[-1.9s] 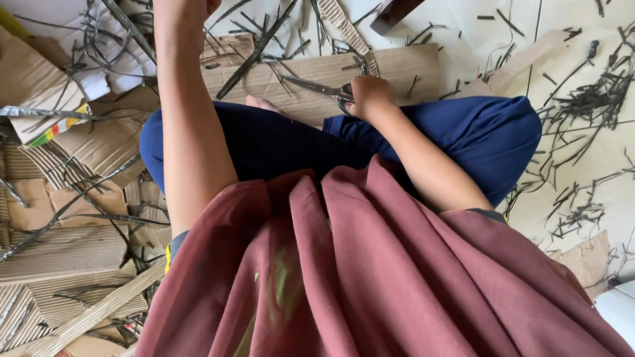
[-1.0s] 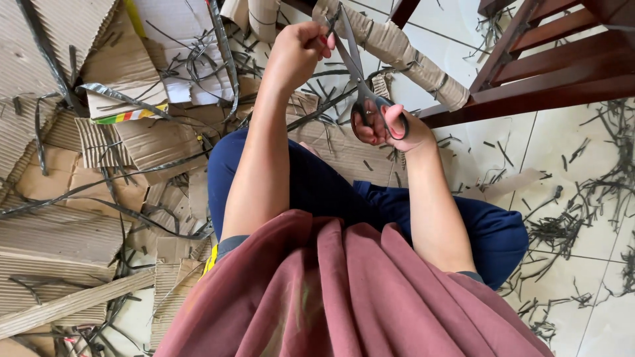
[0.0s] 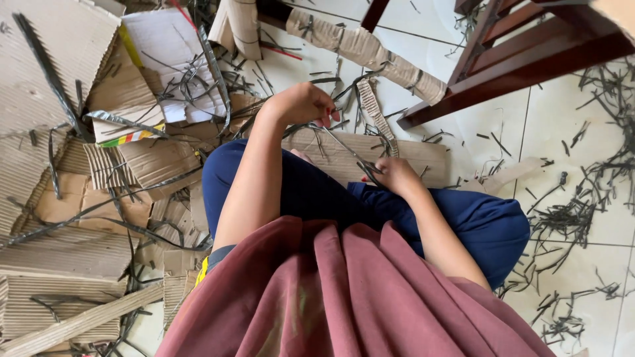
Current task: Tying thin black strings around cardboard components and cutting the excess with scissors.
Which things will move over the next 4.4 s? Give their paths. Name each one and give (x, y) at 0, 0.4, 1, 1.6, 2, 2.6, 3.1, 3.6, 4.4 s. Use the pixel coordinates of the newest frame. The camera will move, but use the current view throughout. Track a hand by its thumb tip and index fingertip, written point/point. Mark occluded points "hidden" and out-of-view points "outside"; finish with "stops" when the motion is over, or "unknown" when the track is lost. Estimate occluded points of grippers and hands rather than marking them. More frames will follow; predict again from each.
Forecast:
black-handled scissors: (359, 161) (366, 160) (364, 152) (375, 159) (376, 156) (381, 147) (397, 151) (389, 169) (389, 169)
curled cardboard sleeve: (221, 27) (221, 27) (221, 27) (221, 27) (201, 8) (180, 18) (5, 10) (544, 181) (608, 205)
left hand: (322, 113)/(335, 118) (321, 126)/(326, 122) (294, 95)/(282, 89) (245, 41)/(241, 39) (236, 36)/(229, 33) (214, 57)/(205, 52) (115, 50)/(93, 39) (414, 186)/(472, 197) (434, 161)/(430, 138)
right hand: (365, 178)/(375, 174) (372, 170)/(379, 163) (370, 166)/(374, 151) (382, 169)/(384, 155) (382, 166)/(382, 150) (386, 155)/(388, 145) (400, 156)/(401, 147) (401, 190)/(411, 159) (536, 184)/(542, 190)

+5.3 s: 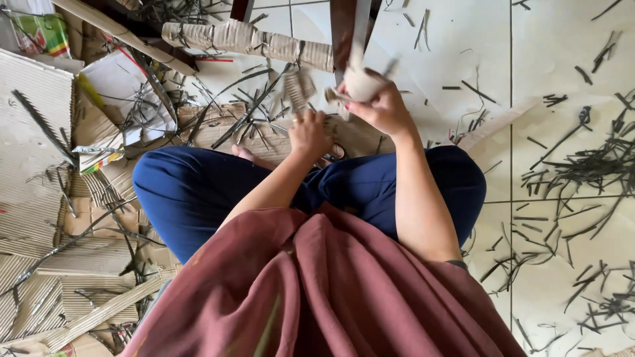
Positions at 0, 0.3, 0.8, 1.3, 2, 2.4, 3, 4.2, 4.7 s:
curled cardboard sleeve: (360, 83) (356, 59) (351, 64) (334, 62) (321, 60) stops
thin black string: hidden hidden hidden (226, 116) (227, 79) (212, 95) (210, 115) (297, 118) (300, 110)
left hand: (332, 135)/(340, 110) (316, 140)/(325, 118) (309, 138)/(318, 124) (299, 93)/(309, 83) (231, 115)/(244, 101) (213, 98)/(220, 85) (193, 106)/(201, 89) (300, 123)/(301, 118) (296, 121)/(301, 119)
right hand: (366, 94)/(377, 91) (362, 82)/(376, 79) (360, 81)/(374, 79) (336, 111)/(346, 107) (313, 141)/(313, 136) (280, 128)/(277, 125) (241, 104)/(241, 110) (311, 141)/(307, 137) (306, 110)/(301, 105)

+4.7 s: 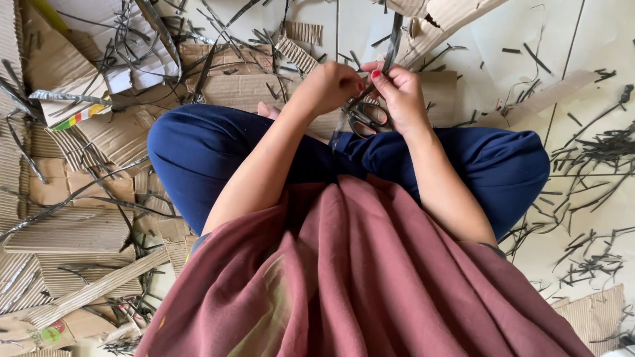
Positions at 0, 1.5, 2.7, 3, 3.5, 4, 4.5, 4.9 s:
thin black string: (375, 79) (407, 128) (382, 100) (381, 102) (358, 109) (366, 103) (364, 104) (374, 94)
left hand: (354, 87)/(359, 86) (332, 89)/(335, 49) (381, 86)/(385, 79) (381, 88)/(383, 78) (387, 82)/(388, 67) (379, 72)/(380, 66) (380, 74)/(382, 70) (350, 31)/(356, 31)
right hand: (372, 77)/(364, 68) (438, 105)/(412, 97) (395, 80)/(396, 73) (393, 77)/(395, 74) (381, 81)/(384, 77) (386, 78)/(395, 63) (389, 74)/(391, 71) (413, 71)/(420, 67)

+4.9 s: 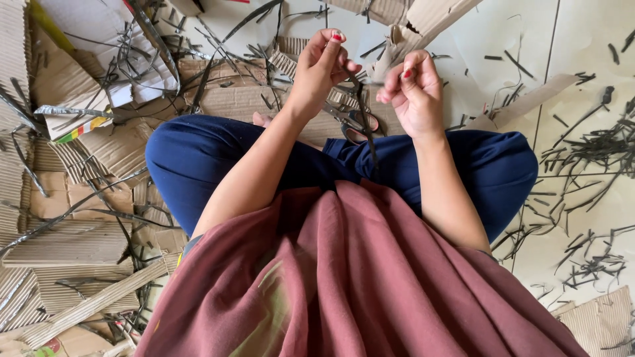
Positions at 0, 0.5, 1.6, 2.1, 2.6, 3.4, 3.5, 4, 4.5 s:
thin black string: (361, 97) (380, 90) (457, 86) (374, 114) (389, 97) (541, 56) (565, 42) outside outside
left hand: (337, 39)/(343, 39) (375, 101)/(372, 92) (333, 102)/(326, 92) (381, 115)/(378, 105) (376, 87)/(372, 79) (352, 72)/(348, 61) (351, 67)/(347, 56) (347, 42)/(345, 26) outside
right hand: (399, 73)/(406, 70) (400, 79)/(394, 91) (473, 83)/(459, 95) (376, 130)/(370, 102) (399, 103)/(391, 98) (496, 80)/(494, 77) (516, 69)/(513, 66) (569, 1)/outside outside

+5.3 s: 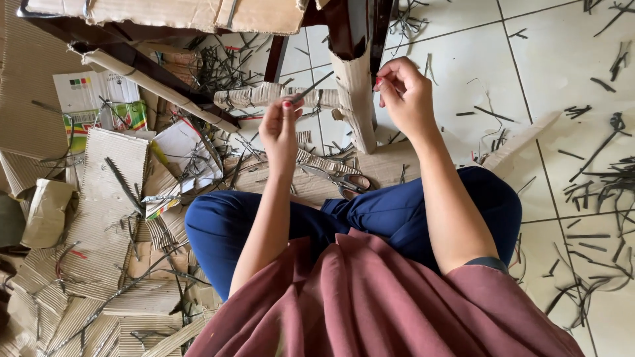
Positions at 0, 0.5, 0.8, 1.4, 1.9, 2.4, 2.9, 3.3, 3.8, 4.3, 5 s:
thin black string: (322, 79) (361, 97) (371, 82) (364, 94) (359, 92) (359, 97) (354, 99) (358, 99) (355, 86) stops
left hand: (293, 106)/(297, 99) (351, 101)/(360, 105) (364, 89)/(362, 87) (355, 102)/(356, 85) (355, 84)/(359, 80) (346, 97)/(347, 95) (346, 98)/(351, 100) (330, 100)/(341, 98) (330, 90)/(327, 77) (354, 89)/(351, 82) (351, 103)/(343, 85)
right hand: (381, 85)/(381, 79) (377, 93)/(362, 87) (375, 96)/(365, 91) (370, 93)/(368, 96) (366, 93)/(361, 94) (366, 97)/(366, 97) (361, 95)/(366, 98) (363, 90)/(374, 97) (380, 79)/(384, 77) (365, 94)/(379, 95) (362, 87)/(366, 84)

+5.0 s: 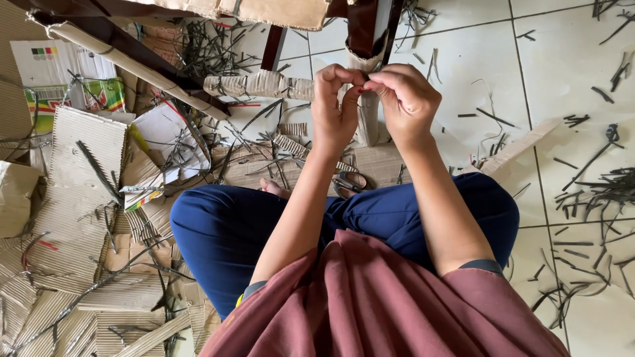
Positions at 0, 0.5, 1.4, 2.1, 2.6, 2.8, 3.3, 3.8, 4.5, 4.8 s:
black-handled scissors: (341, 181) (341, 181) (341, 181) (341, 181) (341, 181) (340, 165) (365, 150) (387, 125) (364, 118) (363, 122)
thin black string: (365, 77) (364, 78) (363, 87) (362, 80) (359, 80) (357, 80) (354, 80) (356, 81) (352, 78) (353, 74)
left hand: (354, 94)/(347, 75) (354, 95)/(348, 79) (364, 99)/(347, 75) (343, 95)/(342, 83) (351, 93)/(346, 99) unknown
right hand: (368, 78)/(372, 76) (377, 85)/(370, 81) (371, 96)/(368, 87) (389, 97)/(381, 97) (351, 144)/(353, 143) (358, 167)/(361, 162) (394, 159)/(389, 148) (416, 142)/(401, 136) (401, 137)/(398, 143) (398, 143)/(397, 144)

